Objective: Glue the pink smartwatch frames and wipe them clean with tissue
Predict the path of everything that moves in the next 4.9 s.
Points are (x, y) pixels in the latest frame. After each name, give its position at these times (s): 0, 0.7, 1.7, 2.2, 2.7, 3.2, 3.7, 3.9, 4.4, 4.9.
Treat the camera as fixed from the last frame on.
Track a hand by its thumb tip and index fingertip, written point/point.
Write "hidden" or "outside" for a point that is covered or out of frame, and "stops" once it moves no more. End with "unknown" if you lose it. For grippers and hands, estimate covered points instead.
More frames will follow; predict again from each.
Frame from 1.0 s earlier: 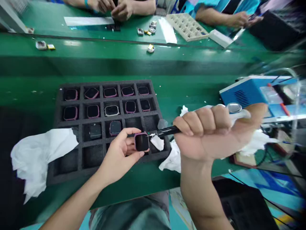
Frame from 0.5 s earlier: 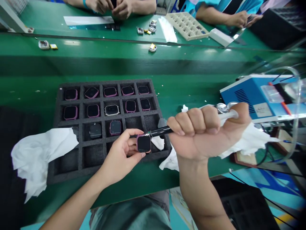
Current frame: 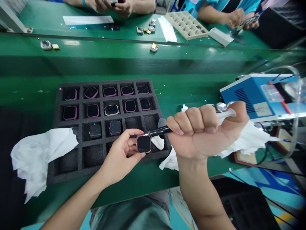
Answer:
black glue syringe: (165, 130) (166, 129) (169, 128) (171, 127) (172, 127) (172, 127) (172, 128) stops
right hand: (272, 101)/(210, 131) (277, 100)/(212, 131) (277, 100)/(216, 128) (283, 102)/(217, 128) (281, 100)/(216, 128) (292, 101)/(220, 127) (282, 97)/(217, 127) (277, 98)/(219, 126) (288, 96)/(221, 127) (260, 100)/(219, 127)

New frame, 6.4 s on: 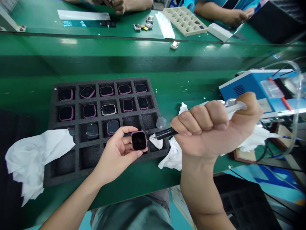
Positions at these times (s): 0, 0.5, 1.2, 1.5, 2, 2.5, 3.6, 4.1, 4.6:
black glue syringe: (170, 132) (170, 133) (169, 134) (169, 134) (168, 135) (160, 134) (157, 135) stops
right hand: (268, 101)/(221, 127) (277, 103)/(220, 126) (274, 97)/(219, 125) (277, 96)/(220, 126) (266, 97)/(217, 128) (269, 107)/(207, 133) (263, 107)/(204, 133) (256, 105)/(203, 132) (251, 99)/(202, 133)

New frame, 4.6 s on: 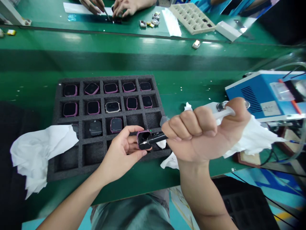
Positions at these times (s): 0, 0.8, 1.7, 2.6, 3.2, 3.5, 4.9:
pink smartwatch frame: (144, 140) (144, 140) (144, 139) (144, 139) (143, 140) (144, 140) (135, 144)
black glue syringe: (161, 135) (161, 136) (161, 139) (163, 139) (168, 139) (195, 127) (212, 111)
left hand: (148, 151)/(143, 133) (149, 152)/(143, 133) (149, 152)/(143, 133) (150, 152)/(142, 132) (150, 151)/(142, 132) (150, 152)/(141, 132) (139, 144)/(137, 136)
right hand: (270, 98)/(210, 133) (264, 96)/(211, 133) (266, 94)/(212, 134) (264, 91)/(215, 132) (276, 93)/(220, 127) (290, 96)/(243, 118) (252, 99)/(207, 116)

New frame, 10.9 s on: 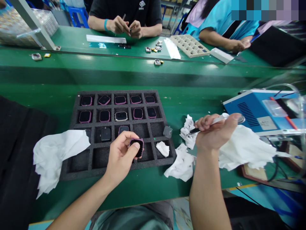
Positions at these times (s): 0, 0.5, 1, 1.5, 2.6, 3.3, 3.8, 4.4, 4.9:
pink smartwatch frame: (137, 148) (138, 145) (139, 143) (139, 143) (149, 144) stops
black glue syringe: (211, 123) (211, 123) (211, 124) (212, 129) (170, 137) (165, 139) (164, 139) stops
left hand: (142, 142)/(139, 142) (134, 138)/(138, 136) (138, 141)/(139, 136) (142, 145)/(138, 137) (145, 160)/(149, 137) stops
right hand: (250, 113)/(208, 128) (254, 114)/(209, 127) (252, 114)/(209, 127) (286, 122)/(219, 133) (285, 116)/(217, 141) (228, 108)/(206, 142) (223, 109)/(205, 141) (220, 108)/(205, 142) (218, 107)/(204, 142)

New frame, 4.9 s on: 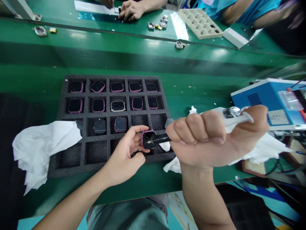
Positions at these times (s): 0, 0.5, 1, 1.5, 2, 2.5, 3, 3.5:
right hand: (259, 94)/(219, 141) (291, 111)/(219, 141) (275, 104)/(218, 138) (265, 102)/(217, 140) (264, 99)/(215, 141) (261, 97)/(221, 139) (290, 112)/(219, 139) (272, 103)/(216, 139)

